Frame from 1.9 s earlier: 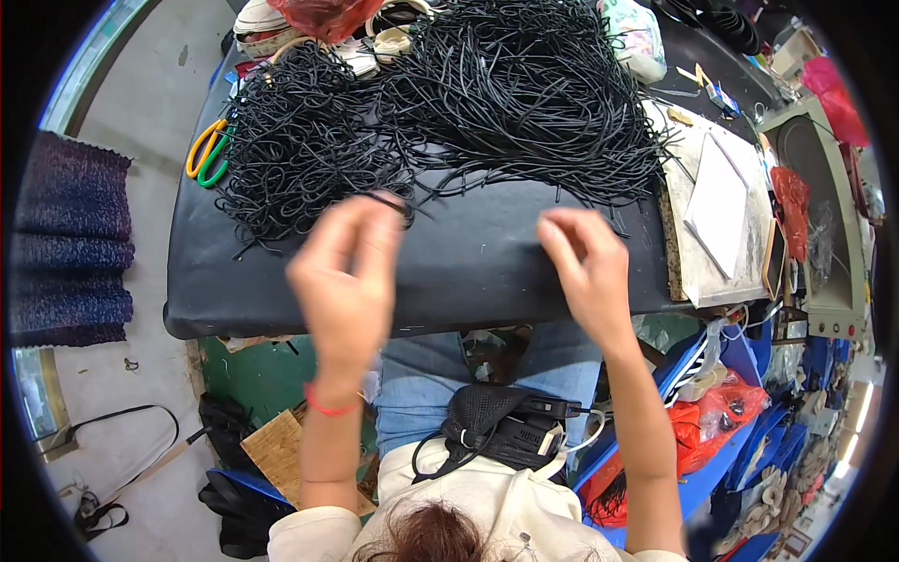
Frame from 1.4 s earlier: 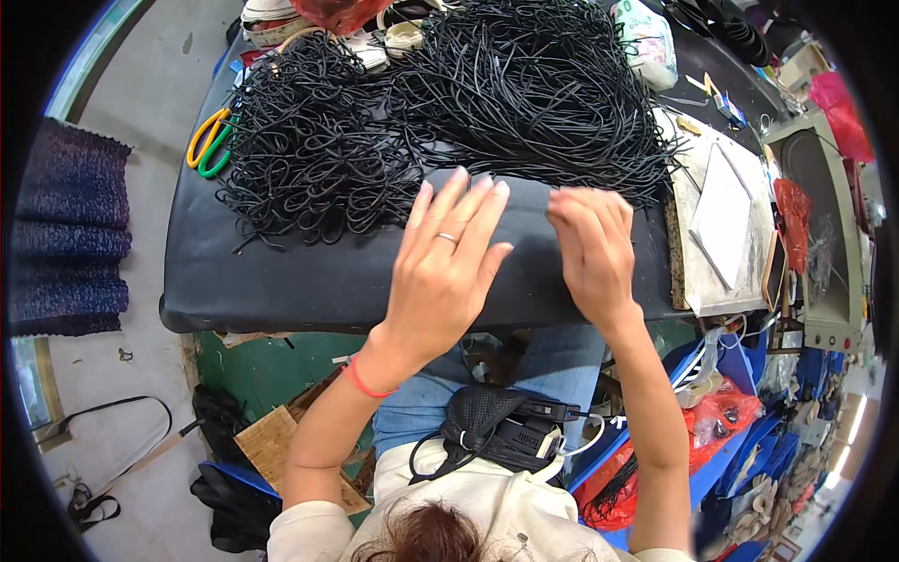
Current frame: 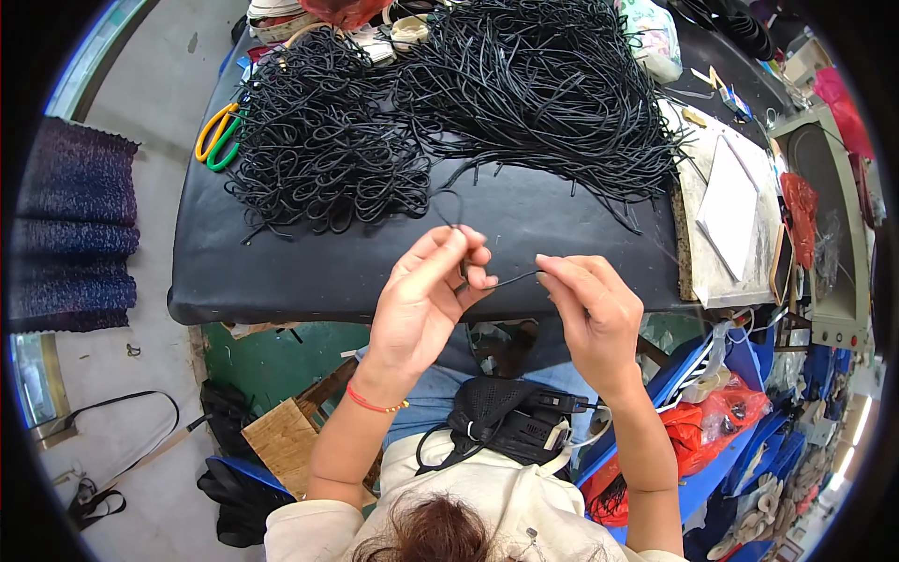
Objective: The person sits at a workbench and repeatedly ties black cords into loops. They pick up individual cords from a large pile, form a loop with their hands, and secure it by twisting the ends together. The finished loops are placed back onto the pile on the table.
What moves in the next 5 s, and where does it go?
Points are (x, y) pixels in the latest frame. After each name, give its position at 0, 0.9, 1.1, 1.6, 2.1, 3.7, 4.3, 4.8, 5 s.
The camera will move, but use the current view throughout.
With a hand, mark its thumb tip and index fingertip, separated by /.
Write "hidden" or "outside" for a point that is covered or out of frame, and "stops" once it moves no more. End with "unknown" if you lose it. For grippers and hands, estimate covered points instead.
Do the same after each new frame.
black cord: (480, 281) (506, 273) (504, 273) (506, 291) (502, 294) (526, 298) (514, 287) stops
left hand: (457, 243)/(477, 247) (502, 288)/(518, 262) (491, 283)/(502, 260) (493, 295)/(498, 274) (501, 312)/(491, 278) (526, 316)/(528, 321) (510, 299)/(514, 304) (500, 275)/(522, 269) (522, 297)/(537, 301)
right hand: (544, 280)/(547, 258) (530, 293)/(523, 282) (524, 325)/(507, 302) (510, 310)/(512, 302) (512, 295)/(513, 281) (533, 277)/(534, 295) (529, 304)/(519, 292) (558, 290)/(554, 268) (536, 277)/(525, 266)

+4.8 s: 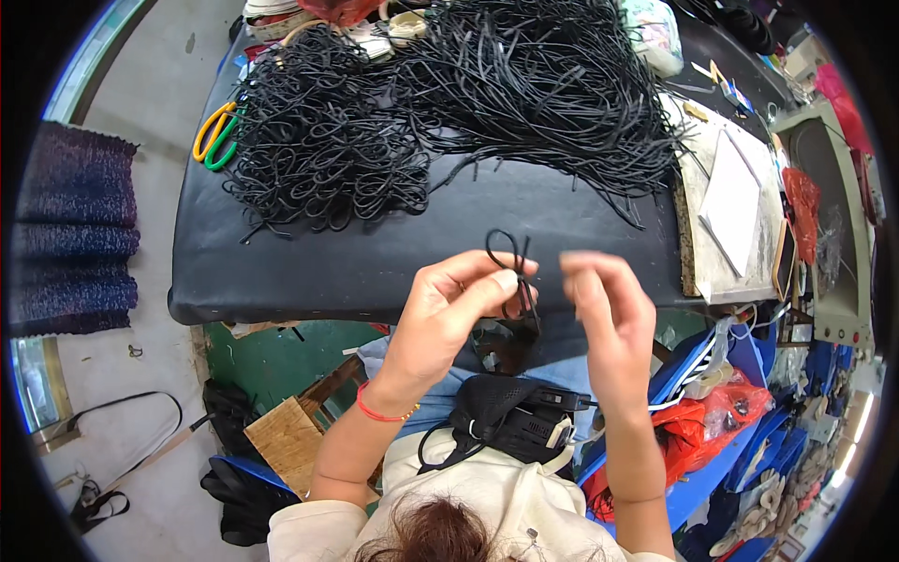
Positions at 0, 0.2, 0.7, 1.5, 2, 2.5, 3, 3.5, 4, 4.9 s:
black cord: hidden hidden hidden hidden hidden hidden (503, 239) (481, 234) (471, 240) (519, 282)
left hand: (500, 273)/(522, 266) (522, 294)/(538, 298) (514, 290)/(529, 289) (523, 302)/(526, 302) (498, 288)/(514, 297) (346, 165)/(334, 158) (491, 252)/(486, 228) (473, 265)/(481, 259) (461, 248)/(473, 244) (498, 305)/(509, 288)
right hand: (559, 287)/(555, 265) (536, 274)/(525, 263) (541, 249)/(535, 245) (542, 300)/(535, 294) (575, 270)/(530, 286) (555, 195)/(556, 181) (526, 252)/(517, 238) (552, 228)/(554, 210) (514, 268)/(511, 248) (546, 260)/(546, 250)

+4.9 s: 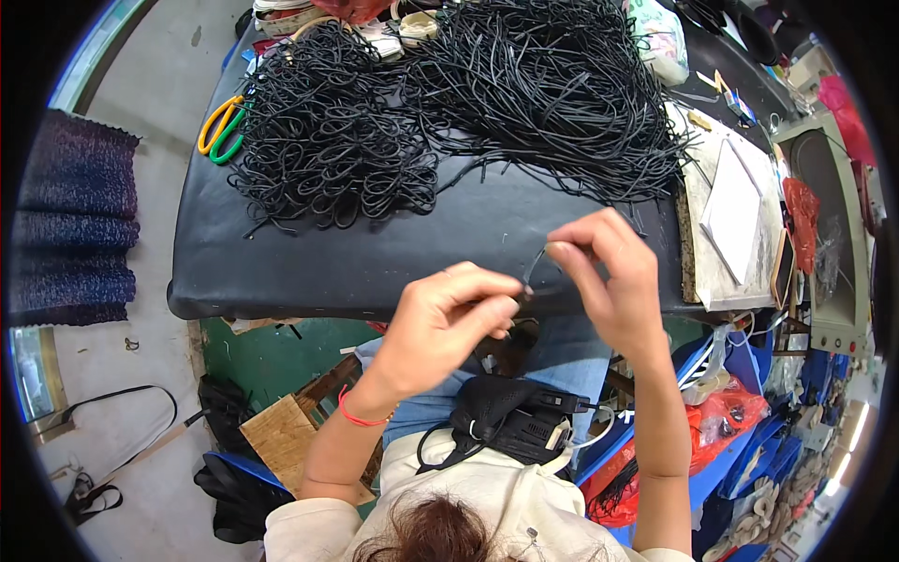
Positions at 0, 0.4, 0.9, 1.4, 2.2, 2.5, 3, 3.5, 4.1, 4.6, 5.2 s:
black cord: (528, 285) (510, 271) (509, 272) (518, 300) (543, 302) (544, 289) (529, 275) (513, 262) (536, 279) (540, 286) (535, 288)
left hand: (506, 307)/(517, 291) (499, 282)/(511, 259) (505, 286)/(503, 260) (519, 320)/(517, 301) (524, 332)/(536, 324) (541, 319)/(542, 284) (532, 284)/(550, 283) (514, 274)/(525, 264) (527, 287)/(527, 289) (531, 297)/(539, 283) (524, 297)/(528, 290)
right hand: (555, 265)/(556, 255) (530, 312)/(510, 298) (516, 281)/(531, 277) (527, 277)/(524, 277) (555, 250)/(556, 281) (571, 242)/(561, 273) (552, 262)/(531, 265) (568, 240)/(554, 230) (552, 290)/(541, 286) (558, 266)/(540, 271) (578, 262)/(557, 267)

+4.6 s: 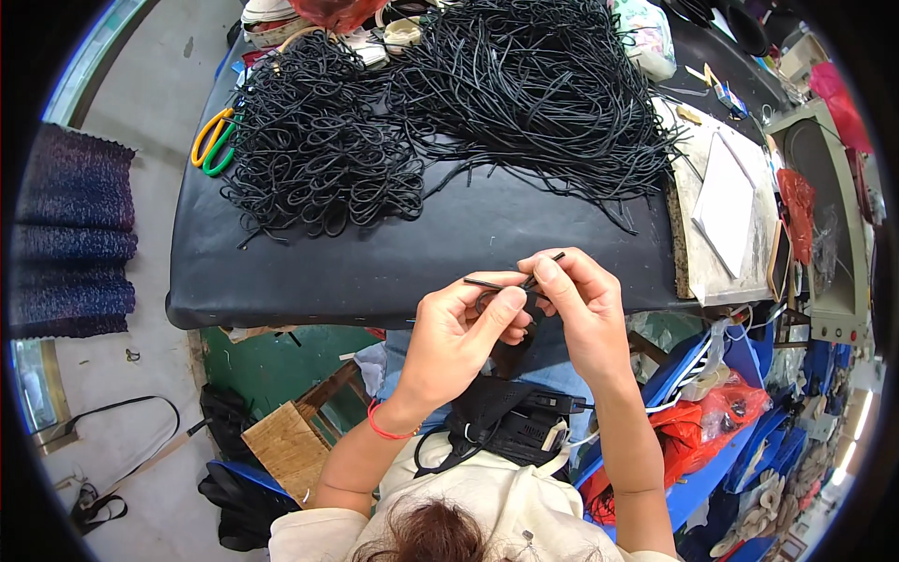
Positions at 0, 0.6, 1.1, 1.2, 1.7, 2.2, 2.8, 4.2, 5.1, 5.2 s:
black cord: (525, 287) (521, 289) (522, 275) (524, 278) (511, 267) (511, 264) hidden hidden hidden hidden
black cord: hidden hidden hidden hidden hidden hidden hidden (482, 238) (491, 264) (516, 292)
left hand: (517, 298)/(525, 284) (509, 298)/(514, 291) (508, 287)/(508, 282) (507, 288)/(511, 282) (502, 272)/(503, 268) (432, 228)/(497, 251) (415, 183)/(415, 150) (485, 250)/(497, 243) (481, 271)/(490, 269) (497, 300)/(502, 293)
right hand: (543, 266)/(526, 272) (564, 261)/(543, 268) (529, 263)/(531, 281) (532, 264)/(529, 274) (527, 265)/(520, 264) (584, 238)/(524, 253) (531, 193)/(534, 185) (515, 264)/(504, 241) (554, 289)/(551, 269) (557, 290)/(548, 269)

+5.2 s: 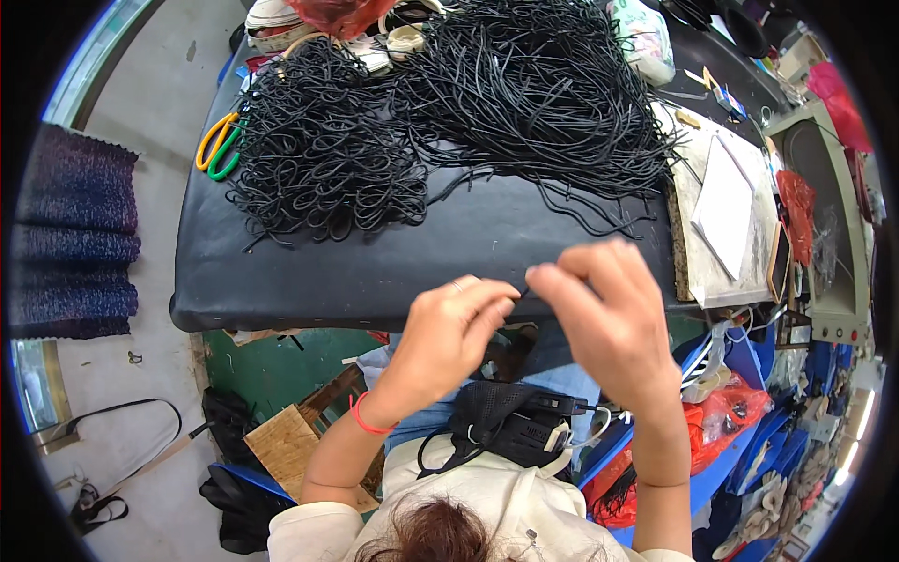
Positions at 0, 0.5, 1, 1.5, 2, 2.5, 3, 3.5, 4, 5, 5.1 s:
black cord: (521, 295) (517, 275) (513, 277) (507, 280) (529, 313) (525, 304) (524, 302) (538, 307) (531, 286) (520, 286) (527, 280)
left hand: (502, 303)/(507, 296) (502, 275)/(516, 255) (505, 288)/(505, 269) (506, 302)/(503, 284) (521, 339)/(517, 319) (521, 319)/(519, 311) (517, 313)/(517, 310) (529, 329)/(537, 316) (520, 297)/(523, 285) (508, 286)/(511, 296) (517, 290)/(522, 290)
right hand: (561, 293)/(553, 273) (539, 311)/(525, 292) (522, 293)/(531, 292) (520, 285)/(529, 282) (533, 277)/(531, 280) (535, 272)/(528, 289) (531, 279)/(529, 296) (543, 269)/(548, 295) (547, 266)/(537, 274) (540, 269)/(527, 273) (536, 267)/(529, 274)

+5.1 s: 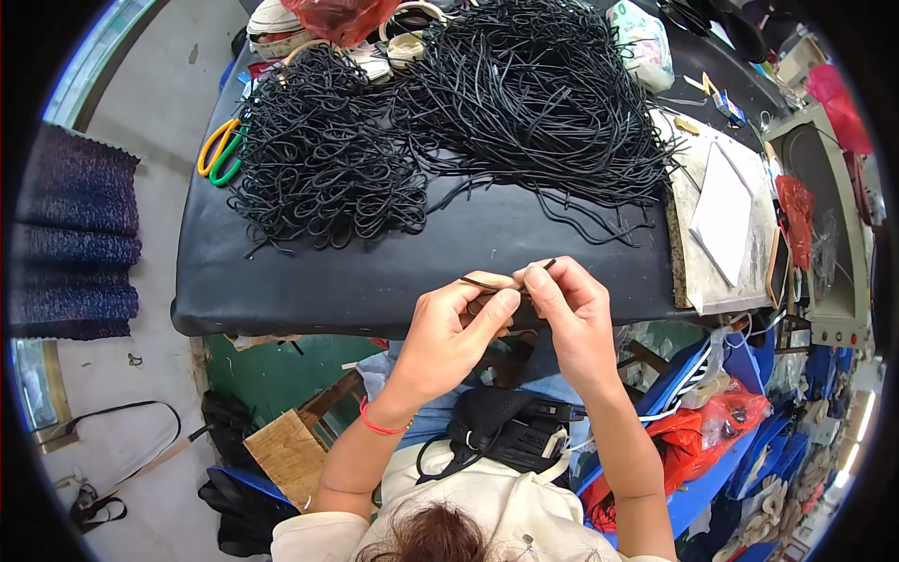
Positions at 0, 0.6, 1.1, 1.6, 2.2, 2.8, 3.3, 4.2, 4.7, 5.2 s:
black cord: (521, 288) (459, 252) hidden hidden hidden hidden hidden hidden hidden hidden
black cord: hidden hidden (538, 208) (544, 283) (494, 261) (502, 275) (515, 278) (505, 297) (529, 303) (538, 308)
left hand: (512, 298)/(517, 297) (445, 245)/(461, 238) (322, 134)/(304, 111) (514, 293)/(523, 282) (495, 270)/(506, 259) (503, 284)/(513, 290) (506, 289)/(517, 268) (506, 307)/(496, 288) (526, 318)/(520, 301) (526, 335)/(531, 325)
right hand: (530, 275)/(523, 282) (549, 208)/(554, 203) (548, 219)/(558, 215) (591, 272)/(596, 257) (523, 279)/(520, 255) (541, 295)/(538, 272) (539, 295)/(532, 282) (516, 287)/(522, 277) (527, 269)/(516, 265) (540, 269)/(531, 273)

